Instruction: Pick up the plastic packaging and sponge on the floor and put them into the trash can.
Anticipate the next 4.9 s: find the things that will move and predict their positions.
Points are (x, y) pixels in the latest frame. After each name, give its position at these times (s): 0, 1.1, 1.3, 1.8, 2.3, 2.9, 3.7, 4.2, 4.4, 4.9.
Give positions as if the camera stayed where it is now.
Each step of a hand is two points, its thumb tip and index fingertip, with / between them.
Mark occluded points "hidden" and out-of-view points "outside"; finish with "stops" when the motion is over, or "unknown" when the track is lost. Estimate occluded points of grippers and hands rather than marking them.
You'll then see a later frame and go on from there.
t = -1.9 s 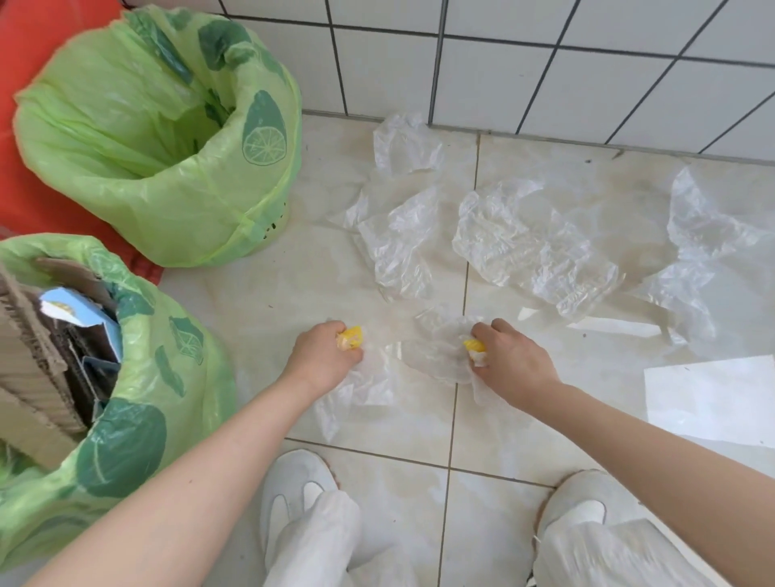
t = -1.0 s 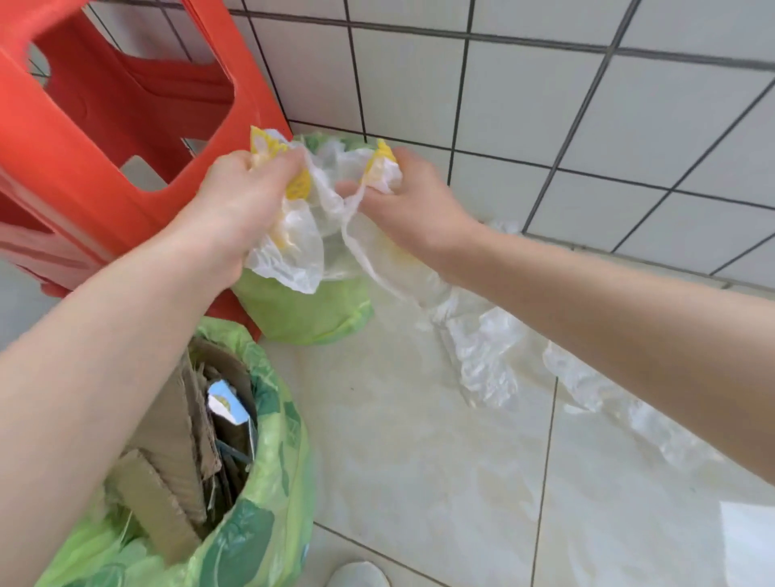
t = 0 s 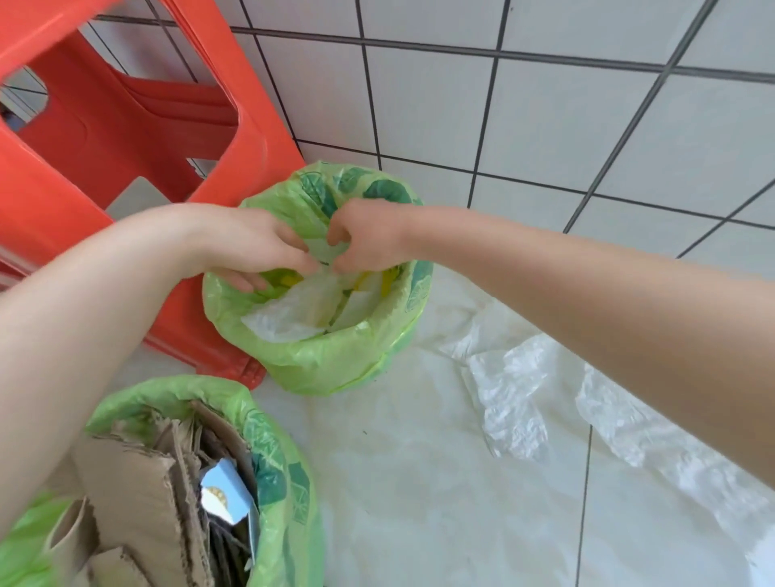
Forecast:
large crinkled clear plastic sheet: (654, 438) (654, 438) (654, 438) (610, 469) (615, 485) (637, 504) (535, 427) (504, 431) (510, 440) (472, 341)
crumpled clear plastic wrapper: (760, 551) (760, 551) (760, 551) outside outside outside outside (687, 362) (697, 362) (619, 311)
pointed clear plastic wrapper: outside outside outside outside outside outside (754, 381) (646, 319) (669, 334) hidden
small clear plastic scrap: (654, 354) (654, 354) (654, 354) (654, 354) (654, 354) (654, 354) (654, 354) (601, 361) (601, 367) (584, 306)
long crumpled clear plastic bag: (509, 390) (509, 390) (509, 390) (509, 390) (509, 390) (509, 390) (509, 390) (495, 365) (509, 364) (526, 430)
left hand: (325, 267)/(312, 250) (622, 485)/(620, 465) (696, 504)/(721, 462) outside/(707, 565) (604, 544)/(643, 514) (646, 536)/(722, 493) (585, 454)/(546, 471) (532, 397)/(526, 383) (518, 407)/(527, 403) (490, 346)/(480, 302)
right hand: (333, 264)/(337, 242) outside outside outside outside outside (737, 438)/(757, 423) (629, 386)/(631, 361) (636, 388)/(636, 366) (612, 331)/(600, 293)

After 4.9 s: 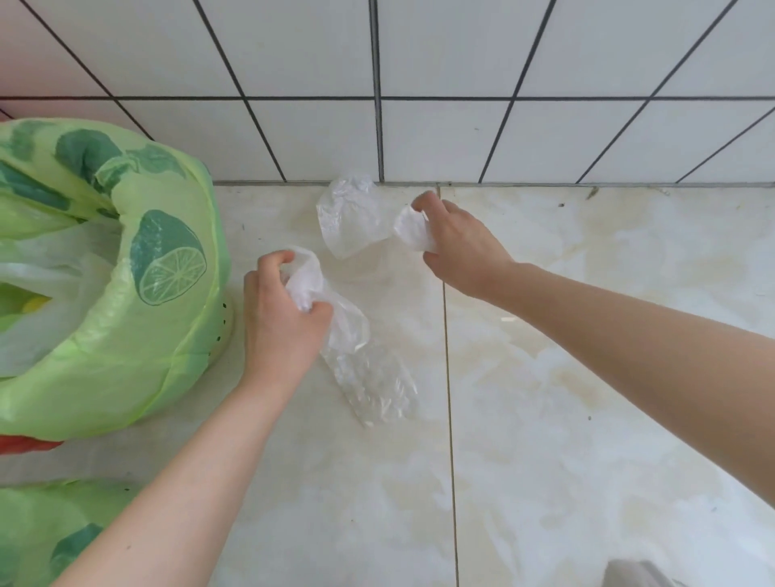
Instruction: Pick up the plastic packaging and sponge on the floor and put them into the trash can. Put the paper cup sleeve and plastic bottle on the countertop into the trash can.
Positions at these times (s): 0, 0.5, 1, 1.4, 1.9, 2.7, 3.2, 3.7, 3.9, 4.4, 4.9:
large crinkled clear plastic sheet: (317, 297) (320, 358) (334, 385) (274, 408) (292, 435) (192, 428) outside (83, 342) (80, 351) hidden hidden
crumpled clear plastic wrapper: (414, 228) hidden hidden hidden hidden (236, 372) outside (30, 276) (30, 275) hidden hidden
rounded clear plastic bag: (354, 215) (349, 223) (373, 242) (368, 315) (364, 347) (286, 330) outside hidden hidden hidden hidden
long crumpled clear plastic bag: (369, 378) (376, 381) (381, 387) (384, 400) (352, 402) hidden hidden hidden hidden hidden hidden
left hand: (314, 301)/(290, 256) (320, 366)/(298, 324) (318, 387)/(323, 357) (277, 405)/(226, 364) (278, 411)/(260, 392) (157, 388)/(139, 382) outside (117, 311)/(127, 297) (117, 316)/(134, 297) outside unknown
right hand: (437, 247)/(418, 209) (366, 255)/(338, 197) (401, 268)/(390, 251) (389, 345)/(389, 327) (364, 418)/(366, 351) (298, 370)/(296, 339) outside (92, 309)/(88, 272) (93, 314)/(89, 271) outside unknown

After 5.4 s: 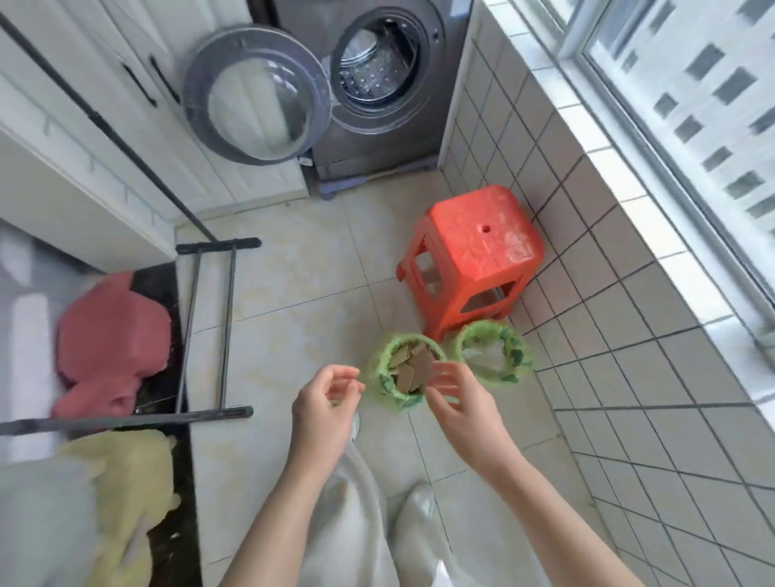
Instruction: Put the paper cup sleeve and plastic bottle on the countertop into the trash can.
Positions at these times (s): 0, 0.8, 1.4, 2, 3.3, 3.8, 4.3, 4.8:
small crushed brown paper cup: hidden outside outside outside outside outside (393, 200) (416, 311)
large flattened brown paper cup: hidden outside outside outside outside (312, 20) (400, 250) (423, 345)
left hand: (353, 388)/(361, 378) (95, 150)/(97, 136) outside outside outside outside (380, 197)/(390, 198) (413, 306)/(412, 309)
right hand: (431, 388)/(429, 367) (205, 142)/(214, 124) outside outside outside (309, 34)/(320, 34) (389, 265)/(392, 267) (416, 355)/(420, 360)

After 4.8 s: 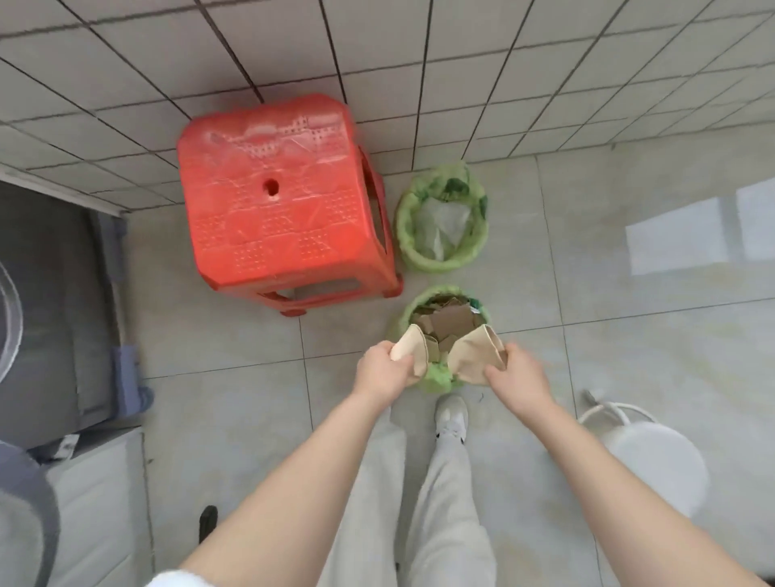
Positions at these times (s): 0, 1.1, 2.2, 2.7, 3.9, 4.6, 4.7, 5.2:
large flattened brown paper cup: (476, 353) (453, 349) stops
left hand: (408, 359)/(409, 358) (416, 339)/(418, 355) outside/(191, 569) outside unknown
right hand: (491, 370)/(494, 361) (459, 346)/(470, 332) (252, 535)/(242, 505) outside unknown

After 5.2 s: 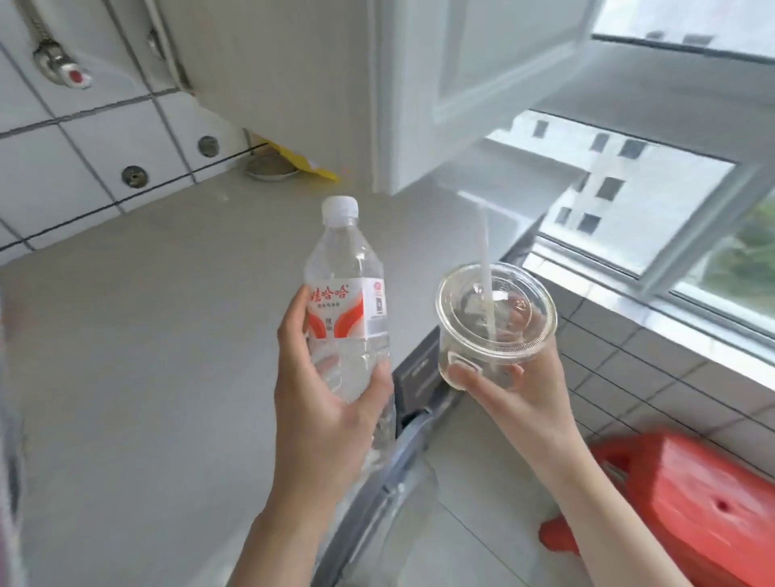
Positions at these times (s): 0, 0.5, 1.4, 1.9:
clear plastic bottle with red label: (349, 333) outside outside outside
clear plastic cup with straw: (493, 327) outside outside outside
left hand: (388, 362)/(317, 287) outside outside outside
right hand: (445, 369)/(489, 297) outside outside outside

